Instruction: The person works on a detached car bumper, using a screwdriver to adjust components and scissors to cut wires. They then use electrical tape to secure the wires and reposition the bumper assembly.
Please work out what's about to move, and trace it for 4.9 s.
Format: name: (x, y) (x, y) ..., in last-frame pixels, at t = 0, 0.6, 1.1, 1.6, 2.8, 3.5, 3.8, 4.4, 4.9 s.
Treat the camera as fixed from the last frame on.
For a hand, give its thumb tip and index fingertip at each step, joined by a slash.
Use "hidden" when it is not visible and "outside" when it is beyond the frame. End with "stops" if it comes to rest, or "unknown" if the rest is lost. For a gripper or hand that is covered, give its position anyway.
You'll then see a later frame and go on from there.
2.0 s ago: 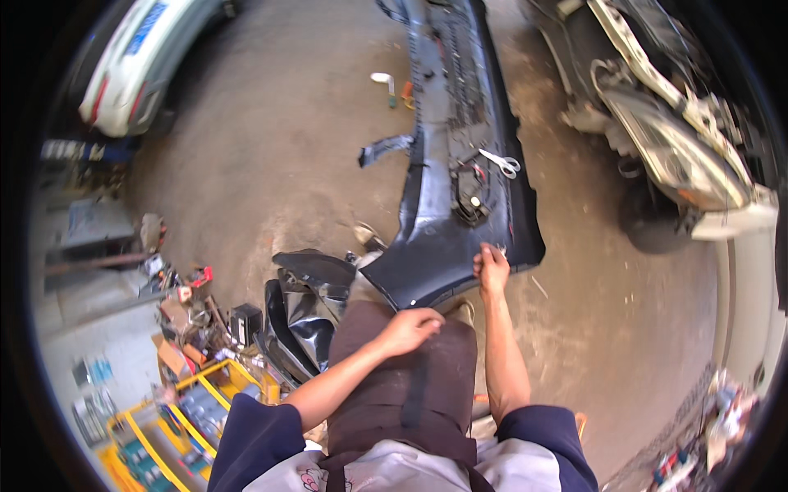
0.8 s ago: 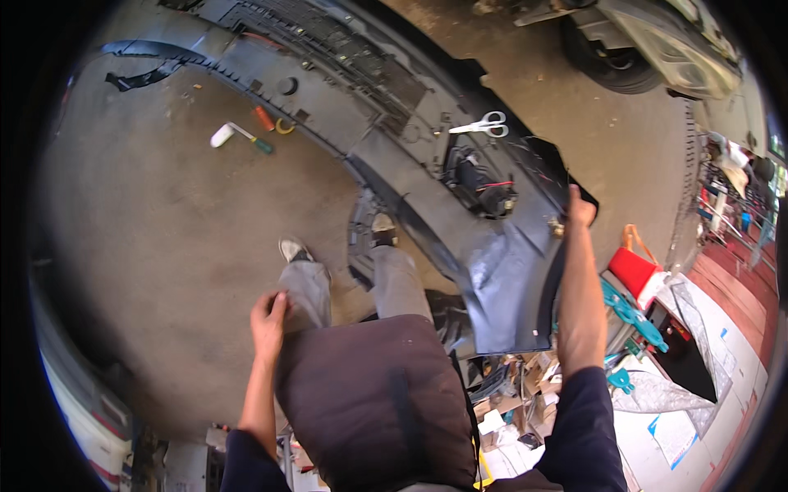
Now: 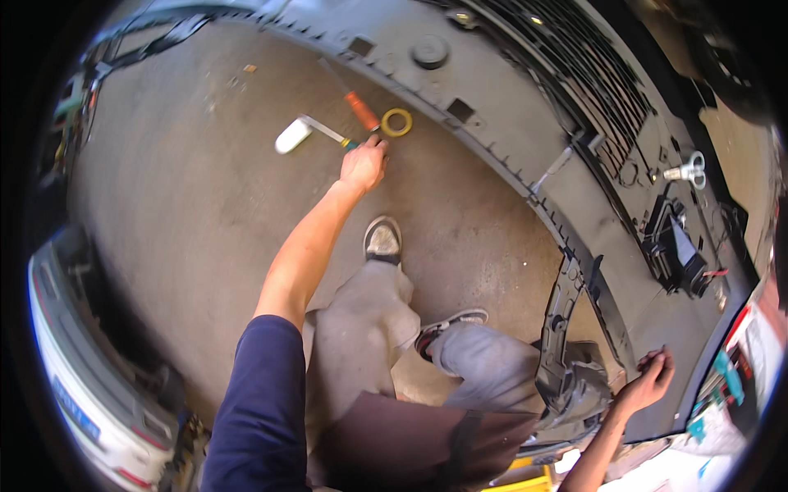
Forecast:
yellow tape roll: (395, 122) (425, 184) (639, 291) (643, 289) (630, 278) stops
thin black and red wire: (741, 240) (736, 237) (736, 237) (736, 228) (760, 264) (759, 282) (762, 311) (733, 368) (747, 368)
left hand: (386, 161)/(386, 147) (427, 204)/(430, 173) (646, 328)/(664, 299) (700, 186)/(696, 167) (720, 177)/(711, 177) (704, 162)/(698, 155) (720, 187)/(703, 176) (725, 309)/(718, 296) (754, 263)/(745, 261)
right hand: (662, 356)/(663, 348) (645, 371)/(649, 362) (655, 308)/(658, 295) (652, 301)/(657, 295) (744, 263)/(740, 252) (699, 319)/(691, 308) (712, 329)/(707, 316) (684, 300)/(690, 288) (641, 310)/(648, 299)

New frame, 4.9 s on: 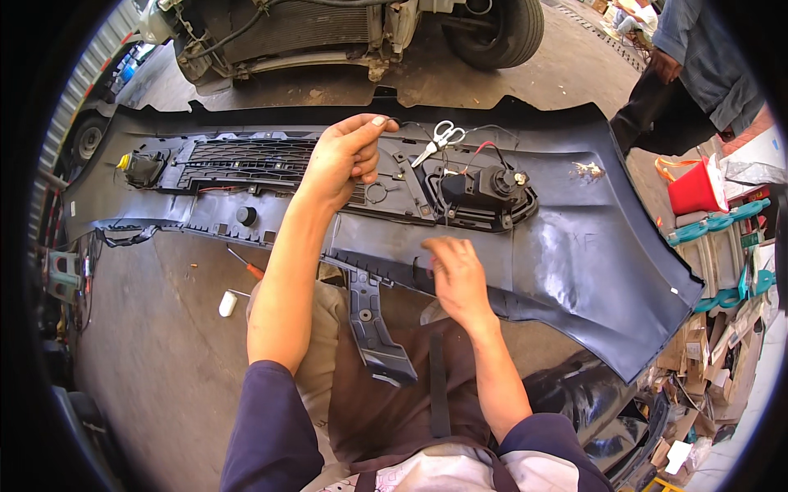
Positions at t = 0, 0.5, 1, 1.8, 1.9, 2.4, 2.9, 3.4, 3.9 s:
thin black and red wire: (449, 133) (451, 176) (452, 194) (464, 194) (468, 200) (495, 206) (508, 214) (494, 211) (498, 214)
left hand: (381, 119)/(394, 128) (430, 145)/(438, 149) (437, 145)/(454, 143) (447, 156)/(448, 166) (451, 168)/(453, 175) (498, 253)/(495, 248) (481, 298)/(476, 286) (318, 220)/(318, 212) (323, 221)/(324, 209)
right hand: (437, 260)/(428, 247) (479, 241)/(476, 228) (474, 252)/(476, 228) (486, 248)/(475, 240) (487, 249)/(476, 241) (532, 251)/(520, 239) (532, 252)/(523, 234) (523, 257)/(516, 236) (531, 260)/(522, 240)

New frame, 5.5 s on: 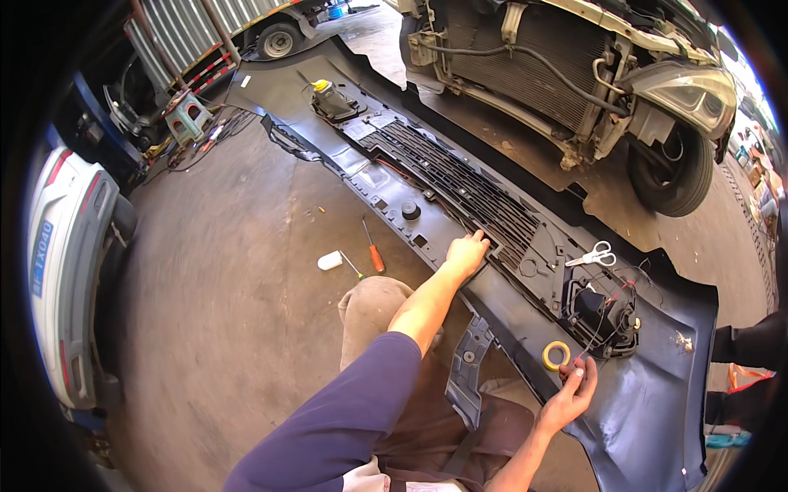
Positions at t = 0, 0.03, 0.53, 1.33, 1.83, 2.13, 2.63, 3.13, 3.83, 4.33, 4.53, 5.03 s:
thin black and red wire: (598, 330) (599, 328) (604, 330) (589, 326) (610, 318) (604, 297) (591, 312) (599, 306) (613, 314) (613, 314) (616, 307) (631, 228)
left hand: (480, 252)/(481, 247) (480, 252)/(482, 247) (500, 251)/(497, 247) (591, 326)/(600, 328) (602, 314)/(599, 311) (597, 292)/(594, 291) (576, 316)/(580, 313) (590, 321)/(589, 314) (594, 324)/(599, 318) (595, 329)/(599, 323) (595, 333)/(600, 326) (594, 339)/(596, 332)
right hand: (582, 370)/(589, 359) (582, 370)/(589, 359) (578, 367)/(588, 357) (581, 345)/(585, 335) (626, 331)/(630, 329) (648, 344)/(651, 340) (608, 317)/(616, 304) (613, 303)/(617, 294) (639, 318)/(640, 316) (640, 316)/(641, 313) (636, 303)/(639, 296) (585, 236)/(584, 217)

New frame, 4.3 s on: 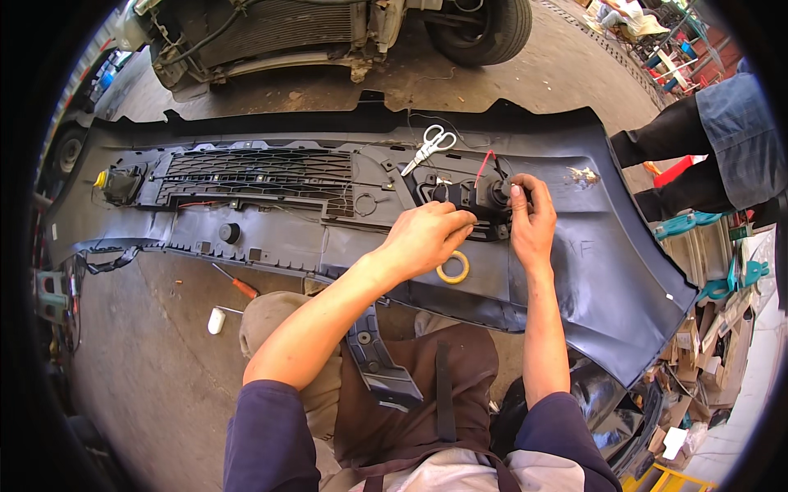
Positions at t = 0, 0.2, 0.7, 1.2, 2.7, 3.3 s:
thin black and red wire: (480, 203) (477, 196) (444, 105) (443, 128) (426, 131) (427, 129)
left hand: (468, 232)/(469, 221) (471, 237)/(472, 225) (472, 248)/(469, 238) (309, 90)/(331, 92) (312, 84)/(320, 72) (294, 90)/(302, 83)
right hand: (513, 186)/(513, 182) (499, 178)/(498, 168) (398, 143)/(384, 125) (477, 89)/(470, 93) (517, 108)/(506, 105) (518, 123)/(510, 118)

